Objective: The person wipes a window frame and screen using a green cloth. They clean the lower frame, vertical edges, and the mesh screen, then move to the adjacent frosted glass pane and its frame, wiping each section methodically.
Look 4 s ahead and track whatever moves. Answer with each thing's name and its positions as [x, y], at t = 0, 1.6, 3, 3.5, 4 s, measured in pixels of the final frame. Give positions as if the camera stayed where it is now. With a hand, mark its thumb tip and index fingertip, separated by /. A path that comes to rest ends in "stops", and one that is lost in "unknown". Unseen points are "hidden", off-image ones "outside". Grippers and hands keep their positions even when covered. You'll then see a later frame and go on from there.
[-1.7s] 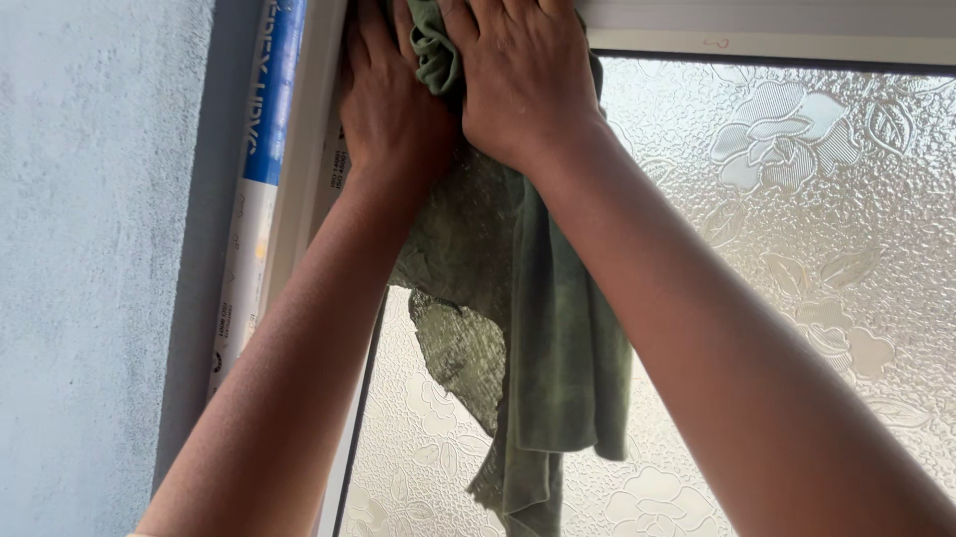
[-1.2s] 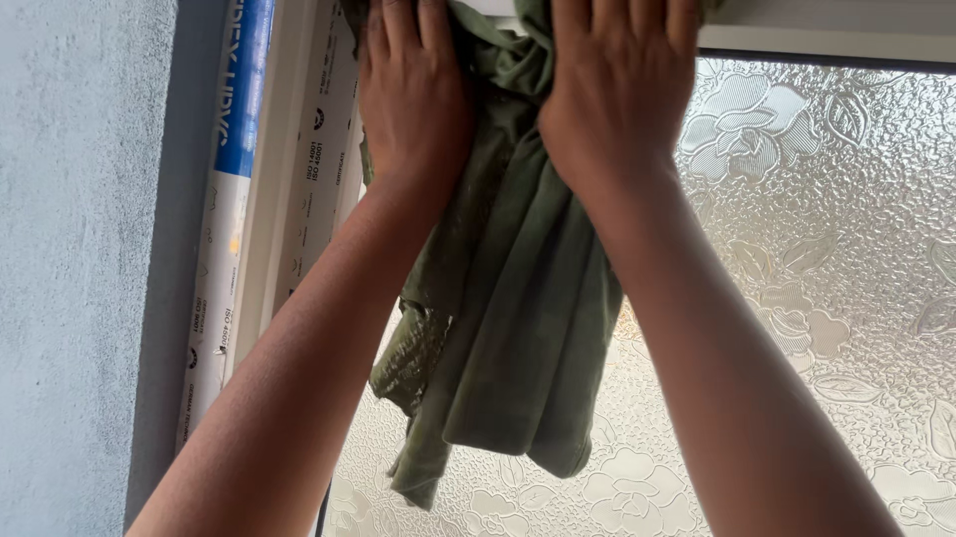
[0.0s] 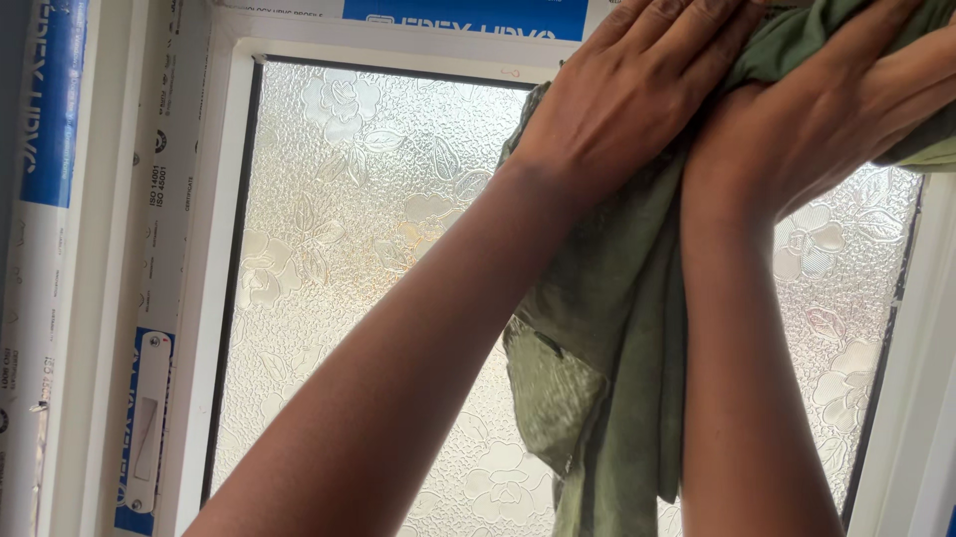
green cloth: [627, 276] [327, 292] [457, 523] [485, 488] [478, 514]
left hand: [697, 78]/outside [232, 78]/[229, 40] unknown
right hand: [787, 48]/outside [367, 145]/[330, 58] [511, 350]/[505, 326] [476, 340]/[468, 295] [470, 355]/[444, 327]

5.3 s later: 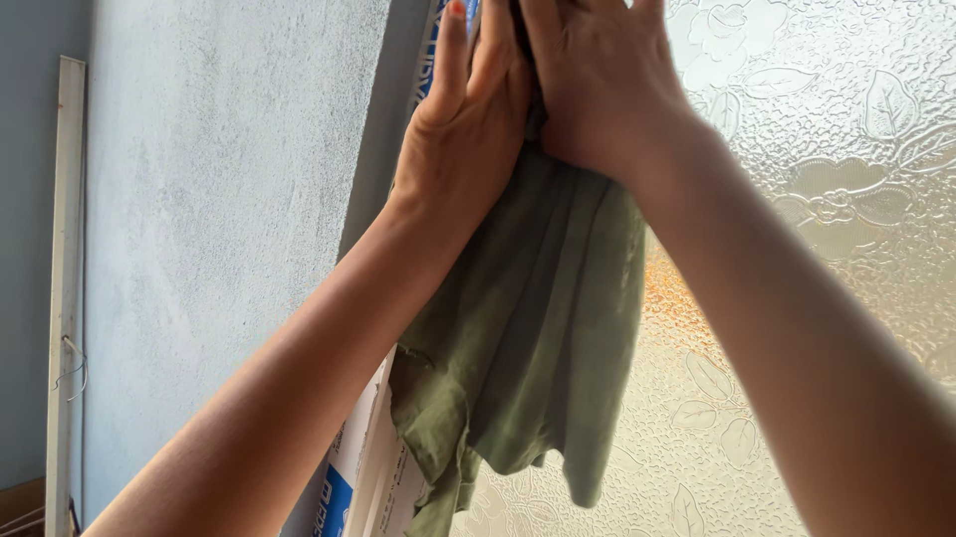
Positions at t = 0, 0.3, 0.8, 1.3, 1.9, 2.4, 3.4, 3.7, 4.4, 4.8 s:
green cloth: [523, 291] [502, 346] [446, 476] outside outside outside outside outside outside outside
left hand: [494, 72]/[480, 27] [465, 161]/[456, 120] [426, 317]/[426, 272] [389, 414]/[396, 379] outside outside outside outside outside outside

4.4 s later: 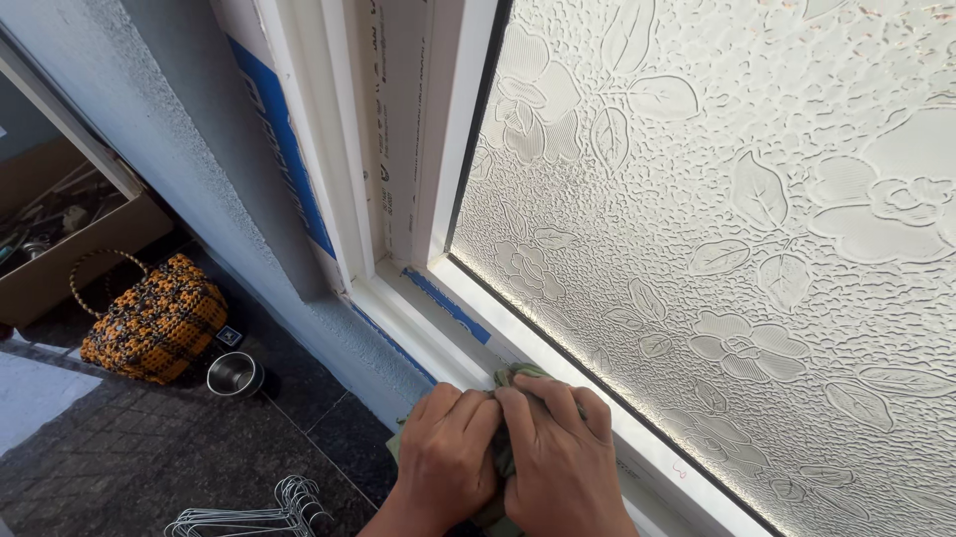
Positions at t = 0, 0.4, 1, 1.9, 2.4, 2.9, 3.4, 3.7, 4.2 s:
green cloth: [500, 455] [492, 398] [414, 368] [655, 490] [541, 352] [519, 284] [669, 267] hidden hidden
left hand: [492, 423]/[494, 412] [458, 380]/[464, 353] [386, 324]/[384, 304] [661, 475]/[662, 468] [542, 380]/[564, 363] [530, 268]/[586, 248] [690, 149]/[936, 95] unknown
right hand: [523, 447]/[505, 389] [523, 412]/[509, 362] [435, 362]/[423, 310] [725, 468]/[733, 452] [614, 365]/[631, 351] [616, 361]/[632, 340] outside unknown

